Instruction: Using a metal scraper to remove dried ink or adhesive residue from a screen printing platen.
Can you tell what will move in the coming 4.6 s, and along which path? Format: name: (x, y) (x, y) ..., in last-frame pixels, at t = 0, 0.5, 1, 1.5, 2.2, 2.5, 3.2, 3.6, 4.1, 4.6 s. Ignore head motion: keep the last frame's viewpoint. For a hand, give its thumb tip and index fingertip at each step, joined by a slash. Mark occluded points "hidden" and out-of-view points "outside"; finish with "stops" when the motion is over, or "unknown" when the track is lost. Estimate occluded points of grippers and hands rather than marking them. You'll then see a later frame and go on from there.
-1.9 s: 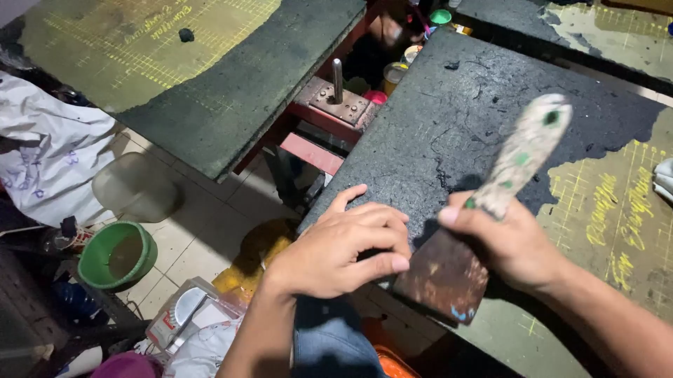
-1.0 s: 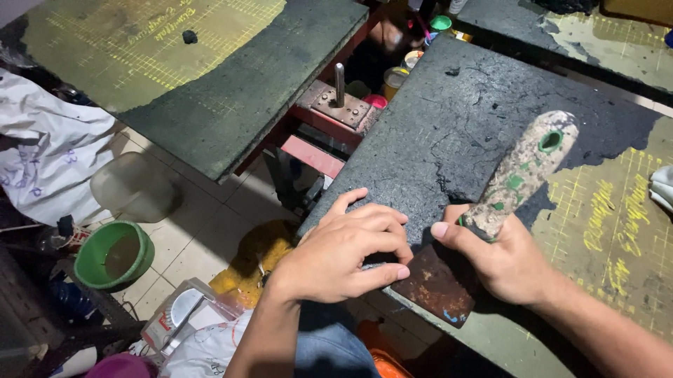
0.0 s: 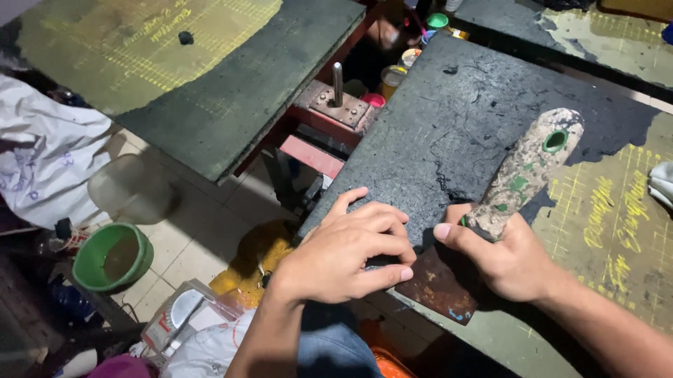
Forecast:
rusty metal scraper with paint-crusted green handle: (484, 224) (489, 225) (473, 237) (524, 188) (514, 179) (494, 279) (498, 268) (494, 293) (507, 319) (493, 316)
left hand: (411, 274)/(405, 272) (411, 271)/(408, 269) (406, 289)/(396, 283) (406, 248)/(410, 246) (409, 328)/(402, 302) (408, 310)/(405, 312) (392, 314)/(390, 310) (374, 289)/(370, 289) (364, 270)/(362, 265) (382, 243)/(380, 230)
right hand: (439, 228)/(474, 251) (443, 226)/(479, 251) (426, 247)/(459, 268) (472, 189)/(493, 215) (494, 185)/(465, 215) (528, 250)/(452, 256) (526, 313)/(511, 254) (526, 319)/(512, 273) (531, 345)/(524, 296) (517, 342)/(509, 298)

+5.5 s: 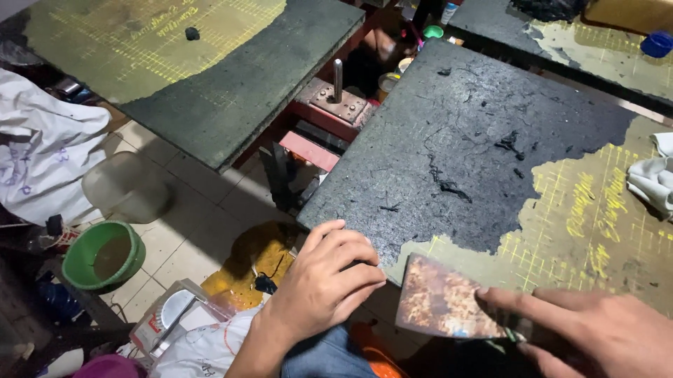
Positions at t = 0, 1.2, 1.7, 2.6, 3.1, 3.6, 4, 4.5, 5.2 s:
rusty metal scraper with paint-crusted green handle: (484, 318) (499, 229) (502, 269) (450, 342) (437, 340) (425, 338) (413, 332) (416, 331) (415, 325)
left hand: (383, 281)/(381, 278) (394, 292)/(392, 290) (382, 274)/(394, 284) (395, 291)/(396, 290) (388, 290)/(384, 289) (392, 304)/(379, 283) (379, 287)/(376, 285) (375, 284)/(369, 285) (357, 287)/(346, 278)
right hand: (523, 346)/(483, 292) (526, 244)/(503, 228) (519, 296)/(509, 256) (470, 357)/(429, 329) unknown

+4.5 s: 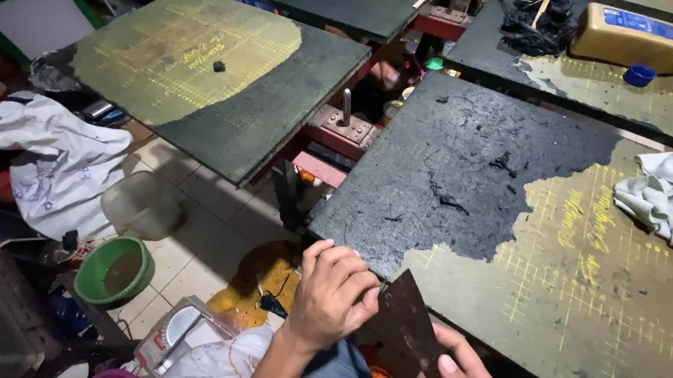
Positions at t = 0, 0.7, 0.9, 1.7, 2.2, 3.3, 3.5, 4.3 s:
rusty metal scraper with paint-crusted green handle: (417, 336) (416, 331) (499, 322) (485, 301) (485, 291) (483, 288) (478, 283) (467, 288)
left hand: (377, 284)/(372, 285) (360, 286)/(351, 279) (375, 288)/(371, 269) (386, 286)/(382, 281) (417, 298)/(393, 272) (417, 297)/(393, 258) (417, 297)/(394, 260) (411, 303)/(391, 262)
right hand: (446, 348)/(416, 322) (440, 338)/(412, 323) (517, 361)/(489, 306) (498, 349)/(472, 288) (499, 343)/(473, 280) (496, 326)/(481, 290) (491, 317)/(470, 285) (488, 330)/(466, 289)

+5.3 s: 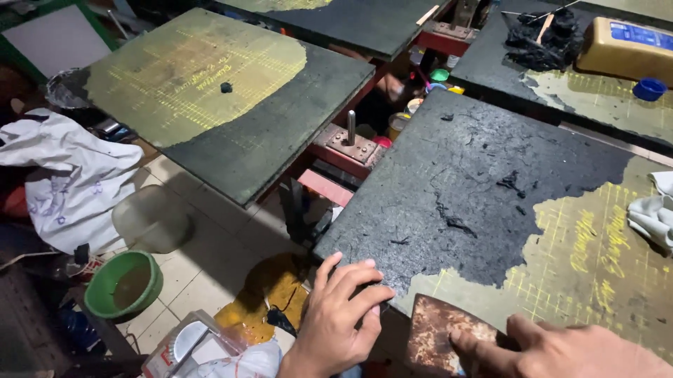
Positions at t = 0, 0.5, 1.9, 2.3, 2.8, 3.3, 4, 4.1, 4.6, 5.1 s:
rusty metal scraper with paint-crusted green handle: (461, 342) (455, 347) (508, 272) (489, 297) (472, 235) (481, 235) (464, 237) stops
left hand: (375, 306)/(389, 298) (381, 307)/(392, 297) (397, 320)/(401, 315) (405, 315)/(398, 291) (417, 271)/(418, 281) (431, 286)/(419, 288) (406, 287)/(400, 289) stops
right hand: outside/(447, 330) outside/(444, 329) (515, 276)/(520, 275) (494, 293)/(468, 256) (506, 251)/(501, 229) (451, 230)/(453, 246) (429, 241)/(470, 267) (428, 243)/(467, 269) (431, 241)/(458, 265) (431, 243)/(457, 266)

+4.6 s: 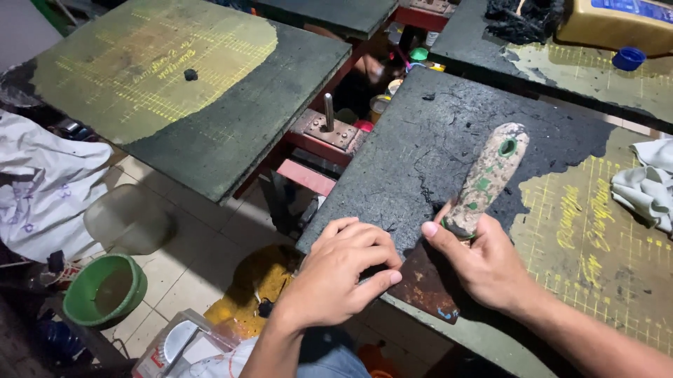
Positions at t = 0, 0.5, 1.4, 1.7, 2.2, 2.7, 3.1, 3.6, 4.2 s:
left hand: (400, 273)/(392, 277) (399, 276)/(393, 278) (401, 271)/(395, 276) (398, 277)/(390, 279) (401, 278)/(393, 281) (399, 277)/(391, 280) (398, 287)/(389, 286) (401, 280)/(394, 281) (402, 277)/(393, 280)
right hand: (425, 226)/(454, 250) (425, 228)/(453, 251) (429, 223)/(445, 246) (423, 234)/(477, 264) (424, 230)/(458, 261) (423, 230)/(452, 258) (418, 239)/(445, 263) (423, 231)/(452, 256) (424, 230)/(459, 252)

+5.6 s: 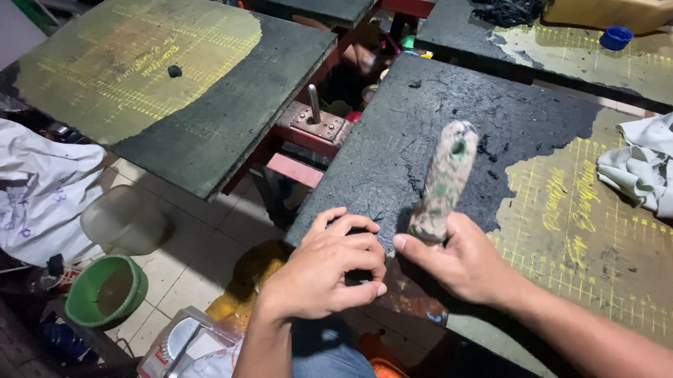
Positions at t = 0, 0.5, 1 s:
rusty metal scraper with paint-crusted green handle: (429, 228) (440, 216) (485, 274)
left hand: (386, 286)/(374, 285) (385, 270)/(377, 273) (375, 280)/(369, 285)
right hand: (398, 238)/(432, 252) (405, 222)/(445, 243) (473, 300)/(446, 285)

